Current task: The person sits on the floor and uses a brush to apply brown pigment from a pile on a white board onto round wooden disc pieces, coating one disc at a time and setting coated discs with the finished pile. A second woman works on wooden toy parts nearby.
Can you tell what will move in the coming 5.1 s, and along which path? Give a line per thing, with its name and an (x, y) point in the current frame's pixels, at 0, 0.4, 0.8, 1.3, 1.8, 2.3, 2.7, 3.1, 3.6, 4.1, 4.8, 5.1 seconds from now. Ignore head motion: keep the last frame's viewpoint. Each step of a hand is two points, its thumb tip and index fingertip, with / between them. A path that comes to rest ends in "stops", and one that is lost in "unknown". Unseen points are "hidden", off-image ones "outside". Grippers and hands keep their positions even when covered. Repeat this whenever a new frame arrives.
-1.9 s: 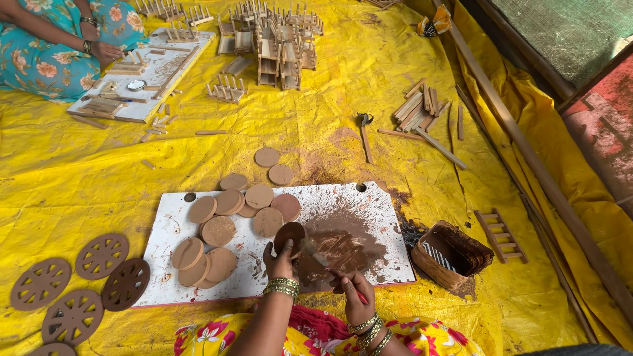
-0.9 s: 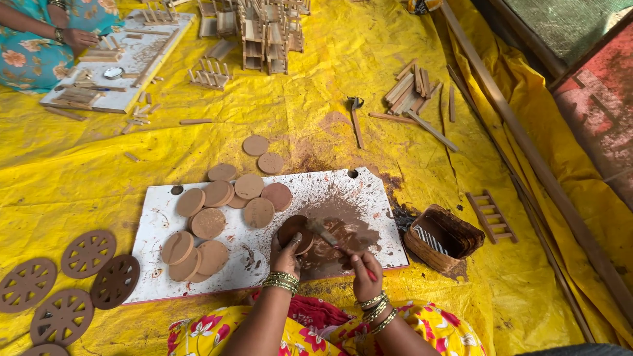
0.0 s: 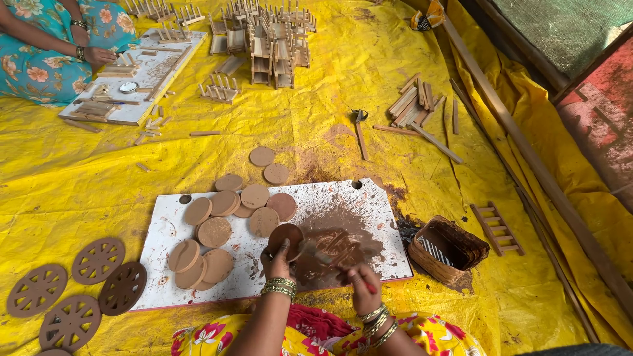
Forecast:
red-handled paintbrush: (343, 269) (331, 273) (348, 258) (349, 257) (335, 271) (330, 276) (330, 275) (351, 257) (351, 249) (335, 273) (323, 283) (337, 265)
left hand: (288, 232)/(271, 236) (282, 230)/(272, 234) (294, 233)/(268, 229) (290, 235)/(273, 234) (285, 233)/(269, 230) (283, 230)/(267, 235) (288, 232)/(275, 226) (298, 237)/(282, 231) (297, 236)/(280, 226) (290, 233)/(303, 228) (265, 230)/(278, 231) (256, 232)/(286, 228)
right hand: (352, 265)/(345, 270) (343, 272)/(334, 274) (360, 260)/(351, 260) (361, 261)/(352, 261) (349, 270)/(342, 274) (347, 275)/(340, 282) (347, 278)/(338, 281) (369, 262)/(357, 264) (359, 263)/(354, 252) (339, 288)/(332, 278) (331, 289)/(323, 277) (345, 269)/(337, 258)

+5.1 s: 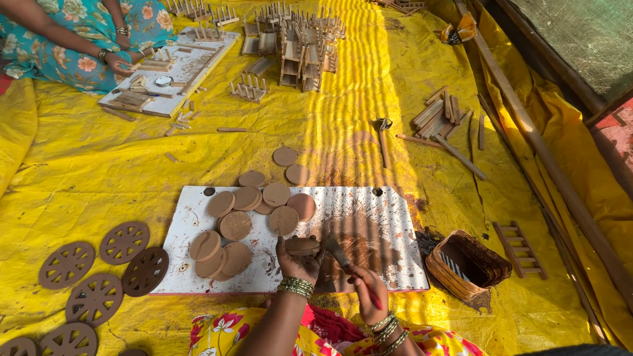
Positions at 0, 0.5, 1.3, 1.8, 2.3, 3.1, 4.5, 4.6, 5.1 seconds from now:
red-handled paintbrush: (351, 271) (351, 275) (347, 291) (359, 278) (359, 274) (359, 274) (344, 285) stops
left hand: (274, 230)/(303, 229) (279, 236)/(303, 232) (274, 238)/(297, 234) (275, 238)/(300, 230) (276, 238)/(295, 233) (302, 230)/(287, 233) (296, 228)/(293, 238) (295, 228)/(292, 237) (295, 229)/(285, 237)
right hand: (359, 275)/(351, 264) (358, 284)/(350, 273) (357, 297)/(348, 287) (368, 280)/(359, 274) (366, 276)/(357, 271) (365, 275)/(356, 269) (351, 291)/(344, 284) stops

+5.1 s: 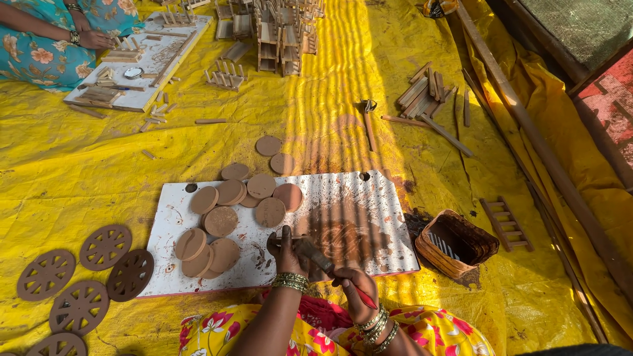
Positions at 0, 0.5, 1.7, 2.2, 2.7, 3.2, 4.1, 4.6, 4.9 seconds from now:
red-handled paintbrush: (336, 273) (340, 268) (343, 263) (337, 272) (335, 270) (349, 261) (351, 257) (337, 260) (346, 255)
left hand: (284, 219)/(274, 228) (282, 220)/(278, 225) (261, 230)/(283, 228) (275, 226)/(275, 231) (278, 222)/(282, 229) (274, 220)/(280, 225) (264, 225)/(280, 228) (274, 216)/(284, 225) (275, 218)/(274, 221)
right hand: (345, 279)/(336, 273) (348, 272)/(338, 266) (352, 260)/(341, 255) (345, 275)/(335, 270) (348, 273)/(337, 267) (350, 258)/(344, 254) (355, 261)/(350, 251) (343, 270)/(337, 259) (348, 258)/(342, 250)

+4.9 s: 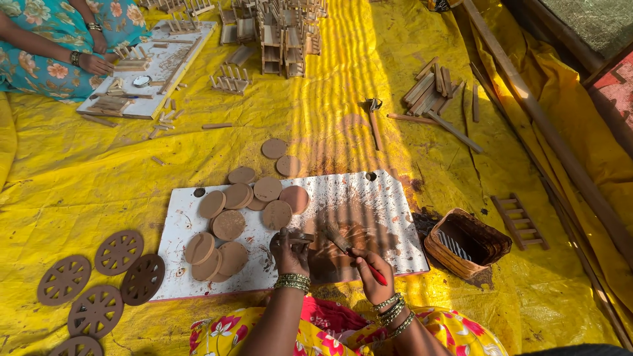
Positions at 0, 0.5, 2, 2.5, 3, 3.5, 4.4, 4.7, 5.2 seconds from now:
round wooden disc: (299, 238) (301, 244) (292, 229) (315, 240) (309, 245) (315, 243) (310, 238) (317, 242) (320, 248)
red-handled paintbrush: (355, 256) (349, 256) (363, 263) (348, 265) (336, 274) (335, 283) (335, 271) (345, 271) (348, 258)
left hand: (283, 220)/(282, 223) (282, 222)/(287, 222) (279, 223)/(283, 207) (287, 221)/(315, 207) (281, 223)/(306, 211) (285, 225)/(312, 216) (290, 227)/(306, 222) (301, 230)/(312, 217) (307, 228)/(320, 220)
right hand: (357, 259)/(351, 251) (354, 263)/(349, 256) (360, 259)/(358, 257) (353, 258)/(345, 250) (339, 270)/(334, 264) (342, 292)/(339, 284) (341, 277)/(340, 270) (354, 277)/(348, 271) (355, 267)/(352, 261)

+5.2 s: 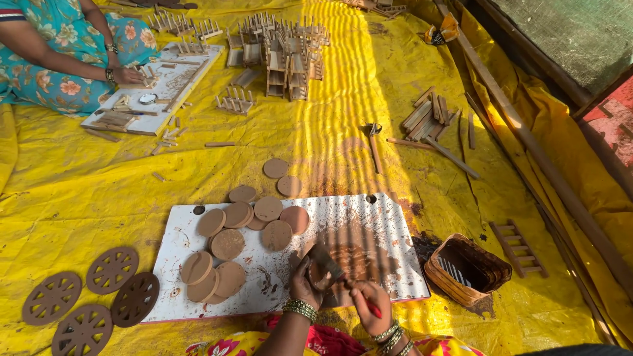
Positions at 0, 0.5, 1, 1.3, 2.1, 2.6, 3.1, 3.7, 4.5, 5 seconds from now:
round wooden disc: (318, 271) (305, 263) (313, 270) (312, 265) (292, 259) (295, 260) (295, 261) (305, 269) (283, 257) (303, 264)
red-handled paintbrush: (346, 282) (347, 289) (345, 290) (334, 301) (330, 302) (341, 289) (334, 303) (334, 302) (323, 306) (347, 284)
left hand: (306, 249)/(319, 242) (279, 252)/(296, 239) (294, 252)/(308, 244) (294, 249)/(309, 243) (270, 248)/(284, 236) (271, 248)/(285, 236) (272, 249)/(286, 238) (288, 249)/(298, 246) (265, 248)/(279, 241) (315, 251)/(305, 245)
right hand: (353, 292)/(351, 286) (357, 297)/(353, 291) (353, 301)/(348, 294) (346, 311)/(340, 304) (338, 308)/(337, 303) (344, 299)/(342, 299) (339, 307)/(339, 306) (336, 305)/(334, 301) (330, 316)/(329, 307) (349, 286)/(346, 286)

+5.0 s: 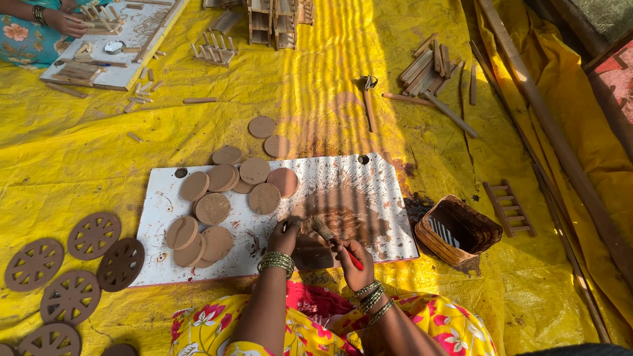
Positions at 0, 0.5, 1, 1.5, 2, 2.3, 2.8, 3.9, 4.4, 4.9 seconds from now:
red-handled paintbrush: (337, 243) (363, 236) (329, 249) (341, 239) (336, 251) (334, 251) (350, 230) (338, 234) (339, 235) (326, 247)
left hand: (305, 212)/(295, 206) (301, 214)/(303, 217) (284, 200)/(293, 200) (268, 206)/(281, 200) (272, 208)/(287, 203) (270, 207)/(285, 201) (274, 208)/(289, 201) (285, 205)/(303, 202) (280, 205)/(297, 201) (274, 210)/(293, 198)
right hand: (339, 245)/(336, 245) (362, 239)/(362, 239) (326, 253)/(327, 250) (352, 244)/(342, 236) (352, 252)/(339, 248) (351, 253)/(341, 250) (356, 236)/(349, 228) (351, 240)/(345, 232) (348, 238)/(343, 233) (340, 254)/(334, 249)

